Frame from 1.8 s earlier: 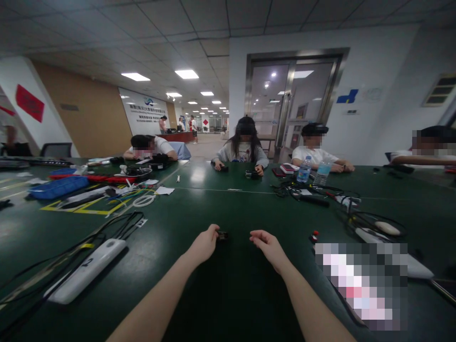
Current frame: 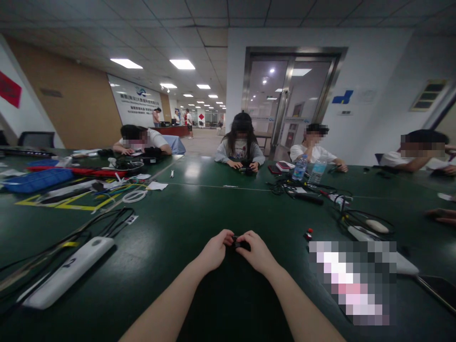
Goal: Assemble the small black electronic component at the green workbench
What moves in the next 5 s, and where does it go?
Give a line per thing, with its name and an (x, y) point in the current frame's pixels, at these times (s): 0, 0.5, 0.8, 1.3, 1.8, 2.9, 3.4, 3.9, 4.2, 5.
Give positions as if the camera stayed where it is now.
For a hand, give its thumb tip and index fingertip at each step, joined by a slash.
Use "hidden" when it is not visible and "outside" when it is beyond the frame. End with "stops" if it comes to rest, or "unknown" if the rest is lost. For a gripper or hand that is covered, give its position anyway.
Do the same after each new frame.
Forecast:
small black electronic component: (237, 242) (237, 239) (238, 239) (238, 239) (238, 239) (238, 240) (172, 235) (162, 238) stops
tiny silver metal insert: hidden (249, 230) (252, 227) (254, 225) (253, 226) (237, 237) hidden hidden hidden hidden
left hand: (223, 246)/(234, 237) (223, 244)/(233, 236) (224, 244)/(233, 236) (223, 244)/(234, 236) (225, 242)/(234, 236) (233, 237)/(234, 238) (167, 232)/(167, 233) (155, 237)/(158, 236) (155, 239)/(158, 239) (157, 241)/(159, 242)
right hand: (239, 249)/(236, 244) (252, 229)/(250, 226) (255, 228)/(252, 225) (257, 227)/(254, 223) (256, 227)/(254, 222) (249, 231)/(244, 230) stops

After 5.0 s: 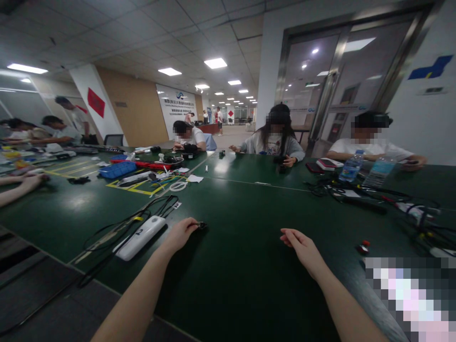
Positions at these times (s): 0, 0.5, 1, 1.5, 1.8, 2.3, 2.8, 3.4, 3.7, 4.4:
small black electronic component: (202, 225) (202, 225) (202, 227) (185, 222) (189, 222) (203, 221) (221, 222) (278, 243) (276, 245) (276, 240)
left hand: (198, 226)/(199, 228) (195, 226)/(198, 227) (197, 227)/(199, 226) (180, 221)/(181, 221) (183, 221)/(185, 222) (198, 221)/(201, 220) (216, 223)/(219, 223) (270, 243)/(275, 245) stops
right hand: (287, 232)/(281, 231) (287, 232)/(281, 231) (287, 232)/(281, 231) (288, 232)/(281, 231) (289, 233)/(281, 232) (289, 233)/(281, 232) (289, 233)/(281, 232) (278, 248)/(273, 238) (276, 251)/(272, 242) (278, 245)/(275, 240)

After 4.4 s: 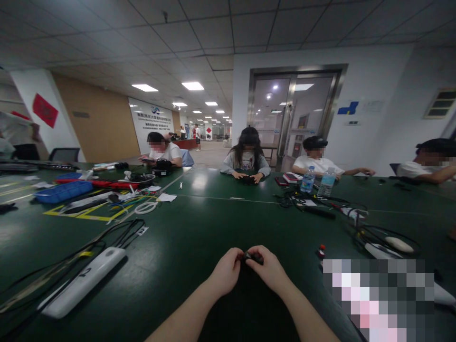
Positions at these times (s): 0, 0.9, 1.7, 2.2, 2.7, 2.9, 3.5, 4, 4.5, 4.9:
small black electronic component: (248, 256) (249, 259) (249, 260) (250, 261) (247, 258) (248, 259) (208, 247) (160, 249) stops
tiny silver metal insert: hidden (261, 240) (261, 239) (259, 241) (247, 252) (248, 254) hidden hidden hidden hidden
left hand: (239, 260)/(246, 259) (239, 262)/(246, 260) (241, 260)/(246, 261) (240, 261)/(247, 258) (245, 254)/(249, 253) (246, 255)/(249, 255) (207, 246)/(208, 248) (156, 246)/(156, 247) (156, 247)/(156, 251) (156, 248)/(156, 252)
right hand: (249, 261)/(247, 256) (263, 242)/(261, 239) (263, 242)/(260, 239) (261, 244)/(259, 240) (250, 256)/(247, 251) (248, 257)/(246, 255) (256, 249)/(253, 245) stops

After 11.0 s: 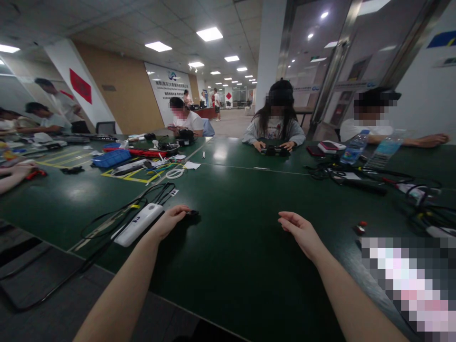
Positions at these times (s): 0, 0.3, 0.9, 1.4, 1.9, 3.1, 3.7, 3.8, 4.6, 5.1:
small black electronic component: (193, 215) (193, 216) (195, 214) (201, 211) (272, 223) (275, 229) stops
tiny silver metal insert: hidden hidden hidden hidden hidden hidden (284, 215) (288, 212) (299, 206) (291, 212)
left hand: (189, 212)/(190, 211) (190, 213)/(190, 213) (191, 213)/(190, 212) (195, 216)/(197, 212) (261, 227)/(266, 225) (267, 233)/(271, 223) (269, 234)/(271, 220) (270, 233)/(271, 220) (264, 220)/(267, 218) (263, 220)/(268, 218)
right hand: (281, 220)/(279, 214) (282, 220)/(279, 214) (282, 220)/(279, 214) (283, 221)/(279, 215) (283, 221)/(279, 214) (276, 237)/(272, 230) (285, 220)/(284, 213) (291, 215)/(289, 209) (302, 209)/(298, 206) (293, 214)/(291, 208)

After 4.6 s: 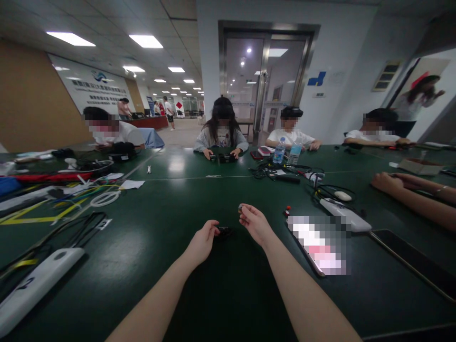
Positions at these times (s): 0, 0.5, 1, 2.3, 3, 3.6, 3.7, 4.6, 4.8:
small black electronic component: (223, 231) (224, 231) (223, 230) (161, 229) (124, 245) stops
tiny silver metal insert: (241, 206) (235, 213) (223, 226) hidden hidden hidden hidden hidden hidden
left hand: (214, 228)/(219, 224) (214, 228)/(219, 224) (220, 229)/(223, 227) (157, 229)/(158, 230) (117, 247)/(118, 246) (113, 250)/(118, 247) (113, 251)/(118, 247) (118, 250)/(119, 249) (118, 249)/(119, 247)
right hand: (243, 208)/(241, 206) (237, 215)/(235, 210) (226, 228)/(225, 221) (236, 215)/(231, 216) stops

